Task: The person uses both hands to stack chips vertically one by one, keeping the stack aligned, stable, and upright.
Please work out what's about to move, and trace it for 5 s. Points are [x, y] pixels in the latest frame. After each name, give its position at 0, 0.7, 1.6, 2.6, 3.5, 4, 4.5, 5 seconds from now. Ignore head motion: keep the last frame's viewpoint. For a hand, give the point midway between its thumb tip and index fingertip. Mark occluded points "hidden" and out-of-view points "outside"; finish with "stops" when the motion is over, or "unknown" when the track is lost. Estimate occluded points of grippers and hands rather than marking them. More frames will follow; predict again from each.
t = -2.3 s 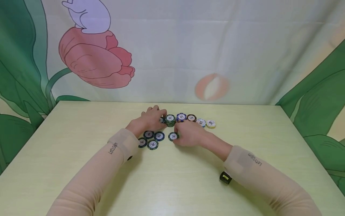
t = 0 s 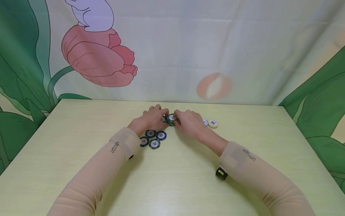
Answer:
green poker chip: [155, 144] [155, 144] [155, 144] [166, 145] [174, 138] [174, 138] [174, 132] [173, 121]
right hand: [171, 119] [171, 118] [161, 140] [168, 141] [173, 136] [173, 136] [173, 131] [172, 122]

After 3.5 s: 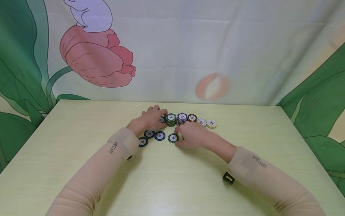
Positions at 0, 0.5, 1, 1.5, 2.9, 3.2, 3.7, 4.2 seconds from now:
green poker chip: [173, 138] [173, 138] [173, 132] [172, 121] [171, 117] stops
left hand: [164, 120] [164, 120] [164, 120] [164, 120] [164, 120] [164, 120] [164, 118] [157, 117]
right hand: [172, 136] [172, 136] [172, 131] [171, 123] [168, 118] [168, 116] [164, 116] [163, 118]

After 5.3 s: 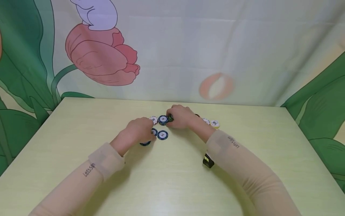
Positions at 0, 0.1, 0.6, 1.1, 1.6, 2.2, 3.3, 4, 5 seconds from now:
blue poker chip: [153, 132] [153, 132] [153, 132] [152, 132] [156, 127] [160, 121] [162, 118] stops
left hand: [152, 132] [152, 132] [151, 132] [150, 133] [153, 128] [157, 122] [160, 119] [159, 119] [155, 129]

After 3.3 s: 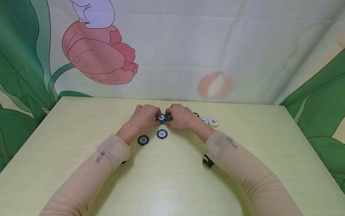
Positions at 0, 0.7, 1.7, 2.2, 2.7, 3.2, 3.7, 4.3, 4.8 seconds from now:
blue poker chip: [162, 134] [162, 134] [158, 131] [156, 130] [156, 130] [157, 129] [159, 119] [160, 117] [161, 117]
left hand: [158, 118] [158, 118] [153, 128] [154, 128] [154, 130] [154, 129] [156, 120] stops

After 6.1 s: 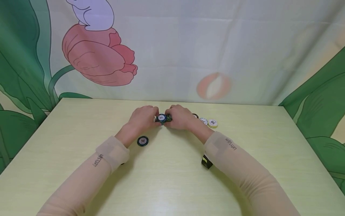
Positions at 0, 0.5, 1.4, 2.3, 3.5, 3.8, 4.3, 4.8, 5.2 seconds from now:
blue poker chip: [142, 141] [142, 141] [146, 137] [152, 133] [157, 124] [158, 121] [160, 119] stops
left hand: [157, 120] [146, 132] [146, 133] [151, 132] [154, 124] [155, 122] [157, 119] stops

